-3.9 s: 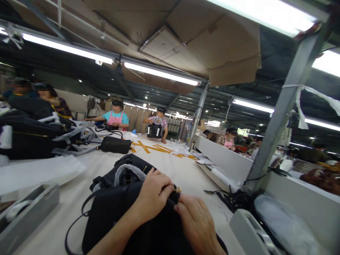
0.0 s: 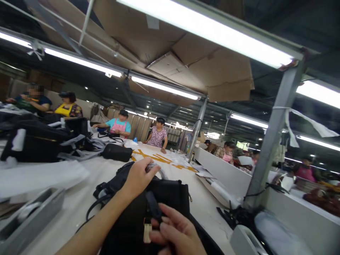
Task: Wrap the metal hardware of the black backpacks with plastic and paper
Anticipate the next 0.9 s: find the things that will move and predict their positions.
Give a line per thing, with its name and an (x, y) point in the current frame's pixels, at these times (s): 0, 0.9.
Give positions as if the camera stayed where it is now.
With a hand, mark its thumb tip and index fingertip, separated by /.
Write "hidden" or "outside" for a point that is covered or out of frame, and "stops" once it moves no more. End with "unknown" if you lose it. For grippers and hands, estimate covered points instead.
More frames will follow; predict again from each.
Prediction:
black flap backpack with gold buckle: (157, 216) (148, 220)
right hand: (157, 222)/(157, 208) (152, 188)/(151, 194)

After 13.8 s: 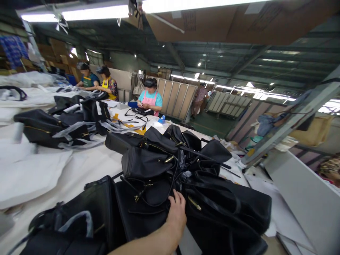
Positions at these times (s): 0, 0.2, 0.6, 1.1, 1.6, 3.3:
tied bundle of black backpacks: (186, 181) (182, 181) (184, 183) (186, 185) (186, 184) (184, 189)
yellow-handled scissors: hidden (205, 171) (201, 176) (201, 185) (207, 185) (192, 186)
left hand: (182, 210)/(182, 203) (183, 218)/(181, 207) (187, 221)/(184, 210) (186, 174)/(182, 171) (183, 179)/(180, 181) (181, 184)/(179, 186)

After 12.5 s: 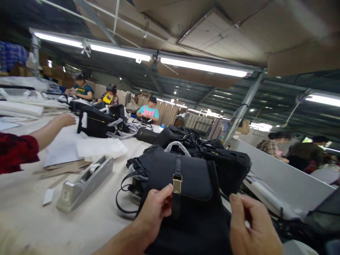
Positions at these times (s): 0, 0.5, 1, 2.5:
black flap backpack with gold buckle: (181, 209) (178, 205) (183, 211) (184, 190)
left hand: (175, 184)/(174, 200) (180, 191)/(179, 194) (176, 214)/(184, 209) (165, 139)/(166, 140)

